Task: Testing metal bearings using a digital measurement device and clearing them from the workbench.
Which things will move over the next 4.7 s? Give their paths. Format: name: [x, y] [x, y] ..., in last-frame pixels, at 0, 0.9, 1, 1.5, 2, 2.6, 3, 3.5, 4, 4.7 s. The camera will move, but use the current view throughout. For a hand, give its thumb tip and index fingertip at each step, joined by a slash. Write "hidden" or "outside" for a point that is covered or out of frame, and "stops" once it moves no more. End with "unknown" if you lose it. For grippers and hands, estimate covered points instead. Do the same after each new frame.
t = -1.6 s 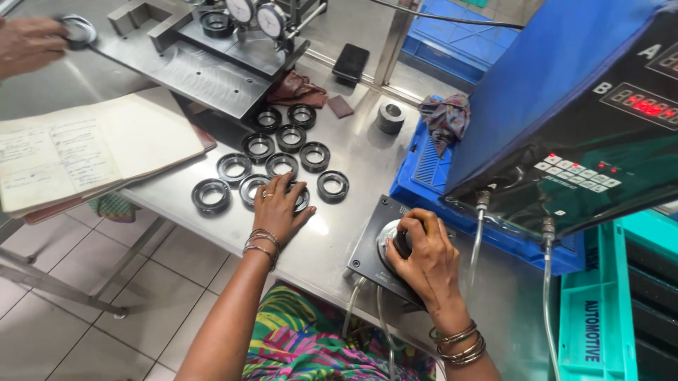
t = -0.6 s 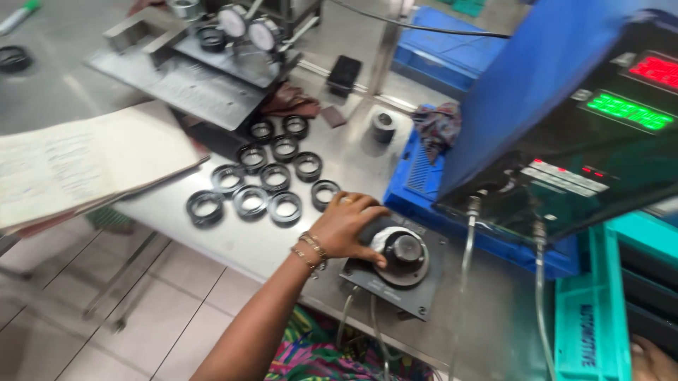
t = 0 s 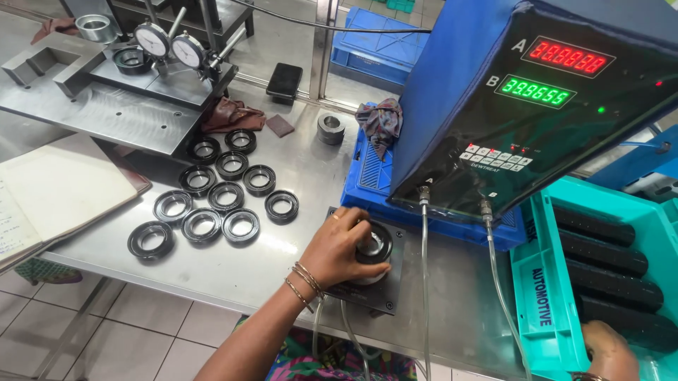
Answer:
black bearing ring: [372, 243] [273, 232] [271, 231] [272, 222] stops
black bearing ring: hidden [391, 253] [371, 247] [367, 248] [368, 253] [370, 253] [296, 231] [233, 253] [224, 249] [224, 249]
black bearing ring: hidden hidden hidden hidden hidden [636, 324] [390, 255] [361, 252] [373, 254] [369, 250]
left hand: [385, 267]/[360, 242] [291, 250]/[265, 219] [289, 249]/[264, 219] [364, 266]/[345, 230] [347, 277]/[338, 219] [384, 278]/[371, 234] [319, 243]/[284, 234] [261, 265]/[241, 242] [397, 280]/[386, 230] [382, 278]/[377, 228]
right hand: [576, 336]/[591, 323] [372, 258]/[394, 255] [349, 255]/[369, 243] [545, 252]/[556, 259] [573, 310]/[572, 331] [674, 319]/[651, 331] [368, 259]/[392, 243] [414, 243]/[434, 231] [580, 317]/[592, 306] [587, 284]/[611, 291]

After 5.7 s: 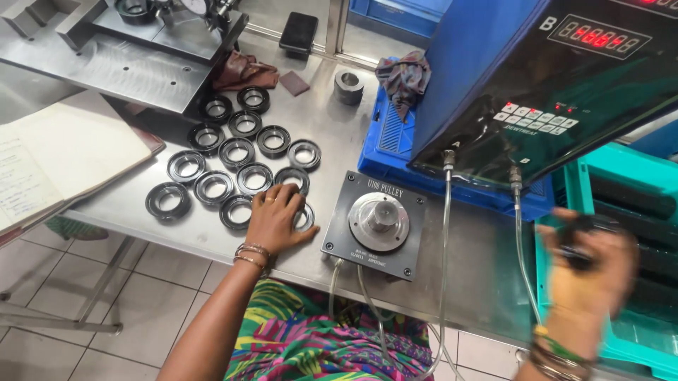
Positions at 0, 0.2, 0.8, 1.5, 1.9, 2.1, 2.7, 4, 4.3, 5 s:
black bearing ring: [299, 217] [285, 195] stops
black bearing ring: [586, 241] [394, 218] [384, 219] [395, 226] [398, 222] [399, 221] [302, 201] [311, 222] stops
brown cloth: [246, 72] [246, 72] [246, 72] [246, 72] [246, 72] [246, 72] [246, 72] [260, 82] [261, 78] [427, 145]
left hand: [316, 231]/[302, 198] [306, 204]/[289, 185] [405, 249]/[388, 201] [406, 272]/[408, 214] [400, 262]/[401, 201] [406, 251]/[404, 198] [314, 209]/[283, 207] [249, 83]/[248, 76] [249, 78]/[246, 56] [382, 110]/[388, 113]
right hand: [605, 240]/[594, 243] [381, 220]/[405, 199] [536, 212]/[553, 223] [602, 299]/[627, 304] [601, 297]/[620, 304] [601, 293]/[616, 301] [606, 296]/[620, 303] unknown

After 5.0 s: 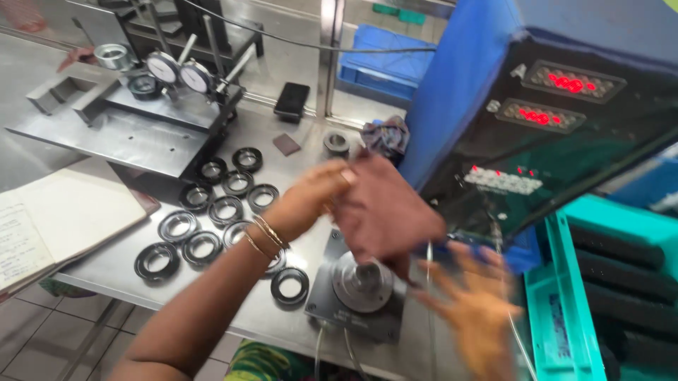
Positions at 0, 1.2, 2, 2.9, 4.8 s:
brown cloth: [383, 212] [374, 260] [362, 270] [370, 320] hidden
grey patterned rag: [386, 138] [223, 213] [267, 274] [253, 259] [380, 124]
left hand: [348, 176]/[355, 177] [192, 191]/[196, 183] [259, 273]/[260, 268] [247, 272]/[254, 252] [386, 142]/[388, 143]
right hand: [515, 305]/[493, 260] [360, 303]/[375, 264] [324, 259]/[353, 239] [376, 277]/[378, 273] unknown

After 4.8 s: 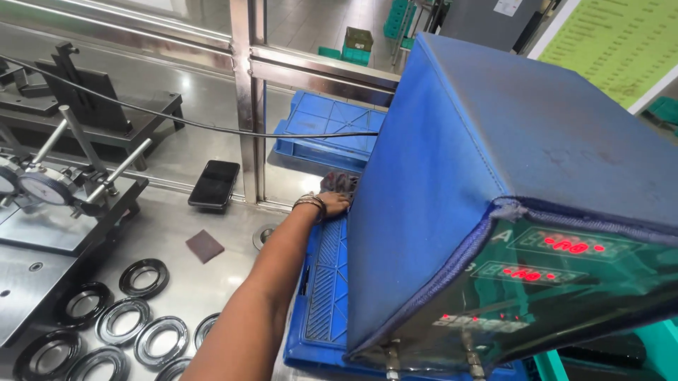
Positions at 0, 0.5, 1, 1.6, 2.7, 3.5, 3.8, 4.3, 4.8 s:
black bearing ring: [202, 356] [202, 356] [202, 356] [202, 356] [202, 356] [147, 373] stops
black bearing ring: [210, 331] [210, 331] [210, 331] [210, 331] [210, 331] [210, 331] [227, 334] outside outside
black bearing ring: [154, 377] [154, 377] [154, 377] [154, 377] [154, 377] outside outside stops
steel cylindrical ring gauge: [265, 237] [286, 228] [301, 212] stops
left hand: [348, 204]/[350, 203] [295, 247]/[288, 202] [277, 227]/[264, 197] [182, 216]/[172, 198] [148, 337]/[141, 304] outside/[187, 360] [238, 365]/[236, 330] outside outside

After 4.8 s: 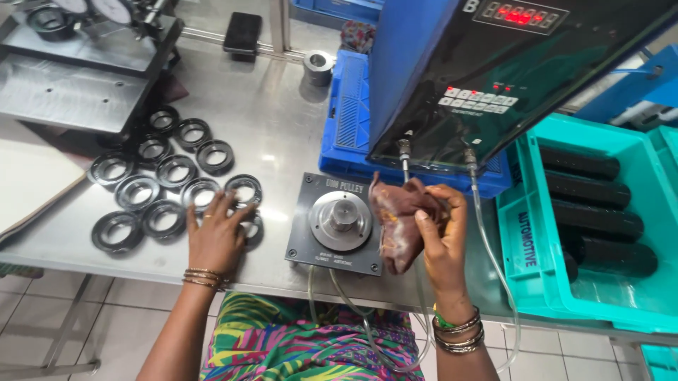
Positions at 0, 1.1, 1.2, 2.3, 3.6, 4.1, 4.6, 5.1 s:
black bearing ring: [247, 230] [234, 224] stops
brown cloth: [400, 220] [349, 283] [369, 267] [408, 250] [403, 242] [398, 255] [395, 232] [395, 233]
left hand: [252, 227]/[261, 207] [344, 242]/[355, 251] [351, 232]/[366, 255] [405, 267]/[385, 212] [363, 235]/[364, 205] [347, 252]/[355, 206] [336, 179]/[340, 185] [377, 236]/[372, 207]
right hand: [423, 213]/[434, 191] [441, 278]/[427, 232] [391, 309]/[392, 240] [423, 234]/[439, 215] [458, 216]/[442, 200] [475, 249]/[489, 211] [504, 197]/[492, 206] [429, 214]/[429, 192]

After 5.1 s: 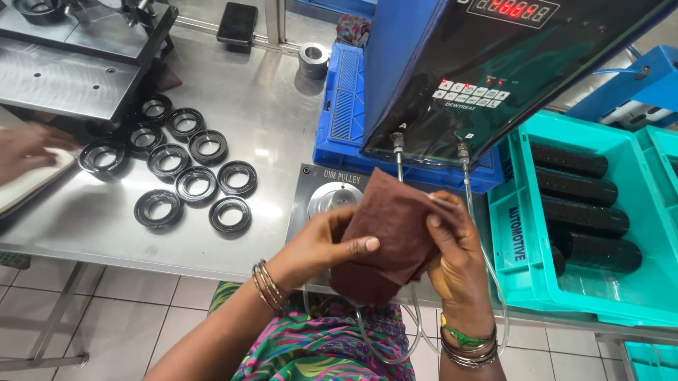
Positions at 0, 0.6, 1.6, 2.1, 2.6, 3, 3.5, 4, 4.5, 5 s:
black bearing ring: hidden hidden hidden [437, 218] [328, 214] [337, 214] [338, 218] [338, 217] [282, 179] [264, 232]
black bearing ring: hidden hidden hidden hidden hidden hidden hidden [603, 261] [347, 210] [339, 215]
brown cloth: [390, 235] [372, 240] [350, 122] [336, 123] stops
left hand: [372, 238]/[368, 208] [337, 220]/[343, 216] [334, 137]/[329, 126] [310, 185]/[320, 183] [306, 185]/[315, 185] [314, 189]/[321, 190] [362, 243]/[341, 191] [355, 246]/[342, 192] [308, 197]/[271, 197] [282, 247]/[261, 224]
right hand: [425, 217]/[426, 196] [427, 231]/[400, 200] [543, 275]/[550, 281] [421, 223]/[435, 216] [314, 227]/[321, 195] [555, 223]/[558, 221] [549, 263]/[580, 275] [614, 253]/[617, 248] [330, 215]/[350, 194] [473, 194]/[485, 194]

